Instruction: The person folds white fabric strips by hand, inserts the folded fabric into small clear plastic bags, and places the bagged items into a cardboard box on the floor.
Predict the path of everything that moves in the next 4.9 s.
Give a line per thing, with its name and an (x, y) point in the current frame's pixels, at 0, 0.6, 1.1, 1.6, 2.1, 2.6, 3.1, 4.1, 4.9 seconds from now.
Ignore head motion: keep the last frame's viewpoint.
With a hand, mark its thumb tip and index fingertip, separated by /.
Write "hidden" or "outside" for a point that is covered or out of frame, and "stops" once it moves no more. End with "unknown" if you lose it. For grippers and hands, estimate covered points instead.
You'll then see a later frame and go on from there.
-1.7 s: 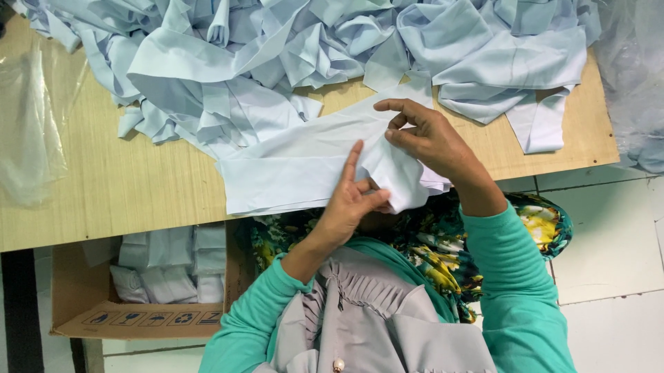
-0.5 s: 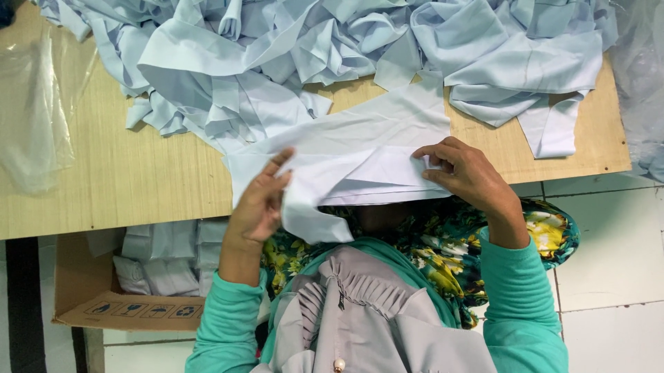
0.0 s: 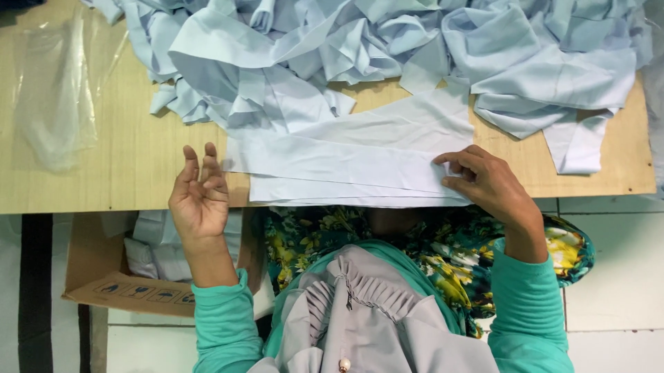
white fabric strip: (358, 161) (359, 161) (363, 161) (363, 162) (365, 161) (367, 160) (372, 152) (374, 151) (378, 159)
left hand: (191, 166)/(191, 148) (241, 152)/(233, 152) (223, 168)/(210, 157) (230, 173)/(230, 158) (264, 178)/(264, 152) (258, 161)/(257, 141) (291, 132)/(292, 117) (294, 130)/(295, 127) (292, 133)/(294, 128)
right hand: (445, 181)/(440, 160) (447, 182)/(439, 162) (441, 190)/(443, 180) (444, 193)/(446, 187) (448, 197)/(447, 188) (496, 166)/(496, 159) (454, 107)/(461, 86) (469, 103)/(471, 73) (485, 146)/(475, 102)

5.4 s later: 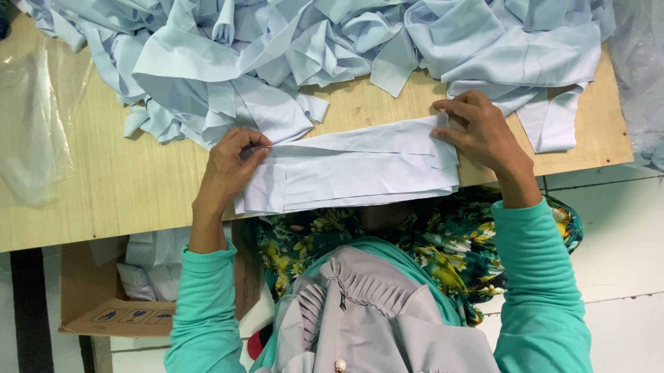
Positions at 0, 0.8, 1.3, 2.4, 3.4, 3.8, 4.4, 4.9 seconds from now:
white fabric strip: (355, 167) (355, 177) (358, 179) (353, 181) (353, 176) (352, 176) (350, 178) (347, 182)
left hand: (267, 150)/(268, 145) (256, 162)/(264, 163) (259, 175)/(270, 179) (263, 164)/(263, 160) (428, 175)/(431, 170) (431, 178)/(434, 166) (424, 173)/(434, 158) (419, 169)/(431, 159)
right hand: (440, 132)/(437, 108) (460, 151)/(464, 152) (460, 174)/(460, 171) (462, 179)/(454, 177) (467, 146)/(468, 151) (446, 148)/(452, 143) (454, 169)/(452, 163) (459, 167)/(446, 161)

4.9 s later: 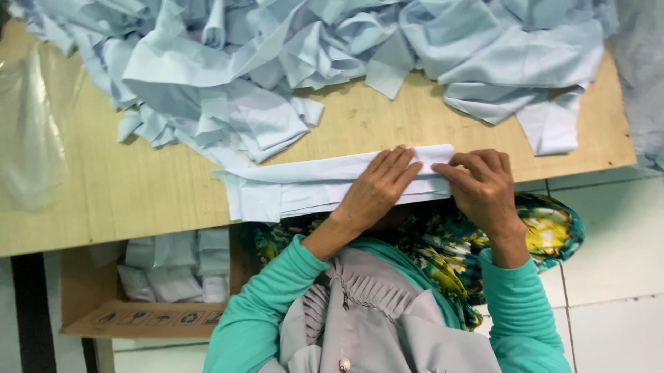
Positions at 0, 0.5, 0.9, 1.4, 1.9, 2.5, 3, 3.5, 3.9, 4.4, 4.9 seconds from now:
white fabric strip: (337, 184) (336, 190) (338, 191) (351, 188) (356, 191) (352, 158) (349, 152) (347, 145) (350, 144) (353, 144) (354, 139)
left hand: (410, 173)/(421, 162) (380, 179)/(395, 165) (276, 197)/(303, 177) (264, 185)/(269, 174) (268, 190)/(265, 182) (293, 244)/(303, 231) (313, 242)/(323, 231) (310, 240)/(319, 225) (310, 243)/(318, 226) (305, 234)/(320, 217) (308, 226)/(318, 215)
right hand: (450, 171)/(437, 164) (446, 169)/(433, 171) (442, 168)/(431, 170) (438, 164)/(449, 156) (450, 166)/(455, 156) (396, 69)/(388, 49) (370, 54)/(365, 52) (359, 138)/(347, 135) (349, 218)/(318, 209) (343, 228)/(318, 216) (335, 232)/(320, 213)

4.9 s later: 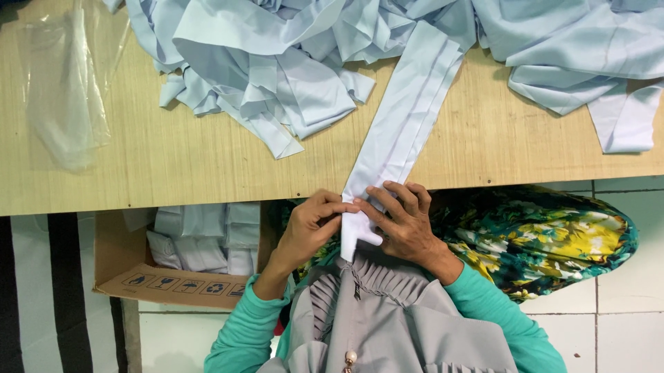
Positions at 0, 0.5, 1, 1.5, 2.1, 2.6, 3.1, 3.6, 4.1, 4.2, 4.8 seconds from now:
left hand: (344, 213)/(356, 203) (361, 213)/(367, 203) (356, 186)/(353, 186) (360, 177)/(355, 181) (360, 176)/(354, 180) (361, 177)/(356, 178) (359, 175)/(357, 172) (358, 173)/(355, 165) (359, 171)/(355, 161) (360, 168)/(357, 159) (371, 223)/(372, 186)
right hand: (370, 221)/(357, 202) (368, 222)/(363, 201) (381, 222)/(389, 198) (408, 210)/(393, 199) (381, 208)/(372, 204) (405, 168)/(397, 160) (409, 164)/(401, 162) (391, 195)/(389, 177) (377, 203)/(369, 190) (377, 202)/(368, 190) (382, 204)/(375, 190)

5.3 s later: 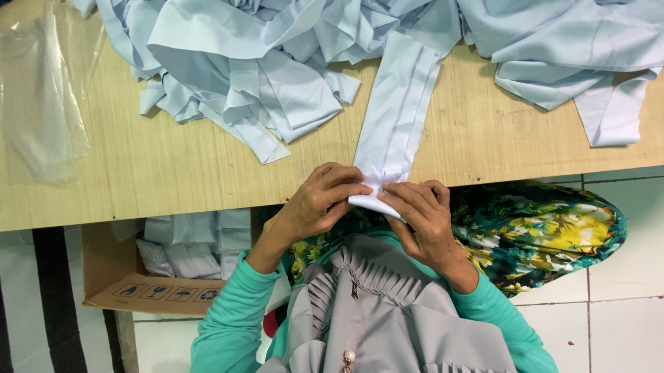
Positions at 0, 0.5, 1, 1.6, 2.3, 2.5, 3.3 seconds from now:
left hand: (357, 198)/(368, 190) (360, 178)/(362, 152) (357, 174)/(368, 158) (369, 188)/(381, 165) (376, 197)/(390, 166) (375, 197)/(392, 166) (374, 183)/(387, 150)
right hand: (386, 210)/(377, 195) (400, 177)/(399, 163) (397, 168)/(394, 162) (385, 182)/(394, 168) (393, 195)/(392, 181) (396, 196)/(393, 182) (401, 181)/(402, 175)

